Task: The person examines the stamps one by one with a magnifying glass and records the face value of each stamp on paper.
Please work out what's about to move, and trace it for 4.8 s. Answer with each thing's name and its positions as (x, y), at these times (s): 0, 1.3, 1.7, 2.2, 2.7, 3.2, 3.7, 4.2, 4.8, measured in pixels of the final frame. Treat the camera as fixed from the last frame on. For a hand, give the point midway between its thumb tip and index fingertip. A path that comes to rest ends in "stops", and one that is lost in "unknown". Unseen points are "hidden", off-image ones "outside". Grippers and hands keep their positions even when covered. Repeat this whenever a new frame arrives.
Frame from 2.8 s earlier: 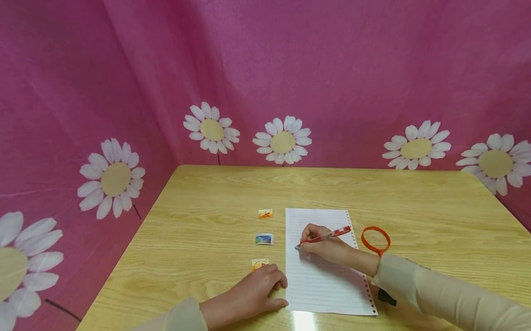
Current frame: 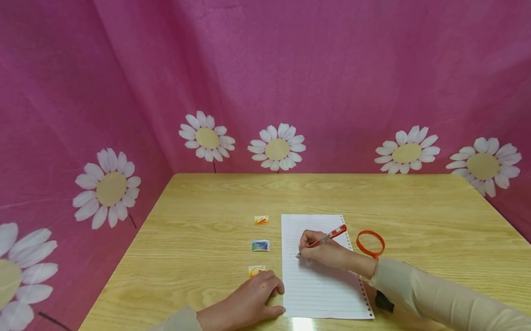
red pen: (324, 240) (326, 241) (326, 240) (327, 240) (328, 239) (330, 240) (339, 242) (349, 242) (364, 241)
right hand: (304, 248) (305, 247) (305, 248) (305, 246) (305, 244) (307, 244) (314, 245) (323, 243) (336, 241)

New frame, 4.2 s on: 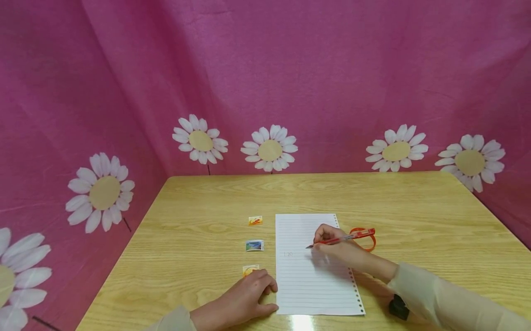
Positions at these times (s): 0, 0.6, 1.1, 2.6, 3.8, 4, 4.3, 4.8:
red pen: (341, 239) (355, 238) (368, 238) (419, 238) (430, 234) (431, 239) (426, 249) (421, 254)
right hand: (316, 241) (328, 239) (339, 238) (381, 233) (391, 223) (396, 224) (405, 227) (401, 225)

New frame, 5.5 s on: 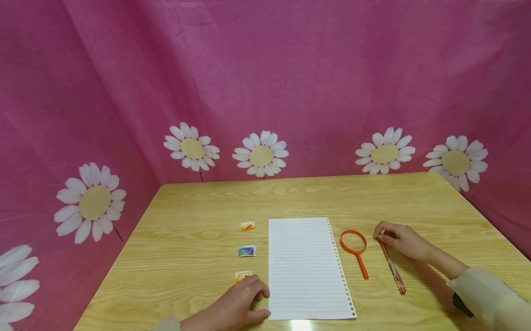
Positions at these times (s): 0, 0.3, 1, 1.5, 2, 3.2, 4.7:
orange magnifying glass: (358, 254) (358, 254) (358, 254) (358, 254) (357, 254) (358, 251) (349, 244)
left hand: (272, 300) (272, 300) (259, 272) (244, 253) stops
right hand: (375, 233) (373, 235) (370, 238) (362, 257) (359, 266) (363, 262) (362, 251)

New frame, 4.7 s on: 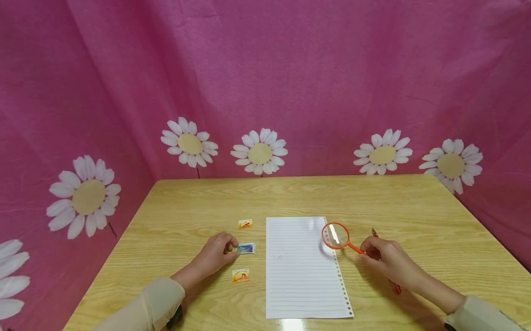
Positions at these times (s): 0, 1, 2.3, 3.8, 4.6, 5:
orange magnifying glass: (347, 244) (329, 243) (299, 246) (273, 249) stops
right hand: (360, 250) (344, 249) (313, 249) (290, 250) (286, 250) (286, 250)

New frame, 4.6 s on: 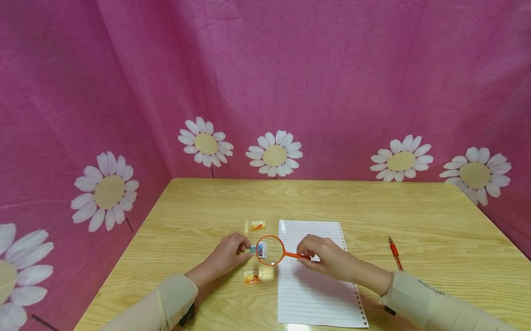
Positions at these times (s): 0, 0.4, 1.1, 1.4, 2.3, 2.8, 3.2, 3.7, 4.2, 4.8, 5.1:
orange magnifying glass: (284, 254) (283, 254) (285, 254) (287, 254) (298, 253) (306, 254) (311, 254) (319, 254) (329, 253) (342, 253) (349, 253)
right hand: (300, 254) (300, 255) (302, 255) (304, 255) (315, 256) (323, 256) (328, 256) (335, 257) (344, 257) (358, 258) (365, 257)

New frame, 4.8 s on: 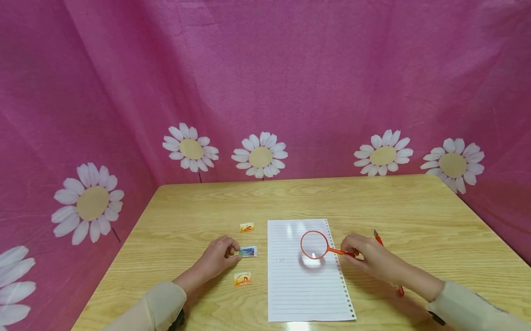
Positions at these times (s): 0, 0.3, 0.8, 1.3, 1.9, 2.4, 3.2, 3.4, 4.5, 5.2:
orange magnifying glass: (328, 248) (335, 248) (345, 249) (358, 251) (364, 250) (366, 249) (366, 250) (364, 251) stops
left hand: (244, 250) (244, 250) (244, 251) (244, 251) (244, 251) (244, 251) (244, 250) (245, 250) (257, 259) (275, 303)
right hand: (343, 252) (350, 251) (360, 253) (372, 256) (376, 257) (376, 255) (371, 259) (368, 261) (373, 243) (378, 239)

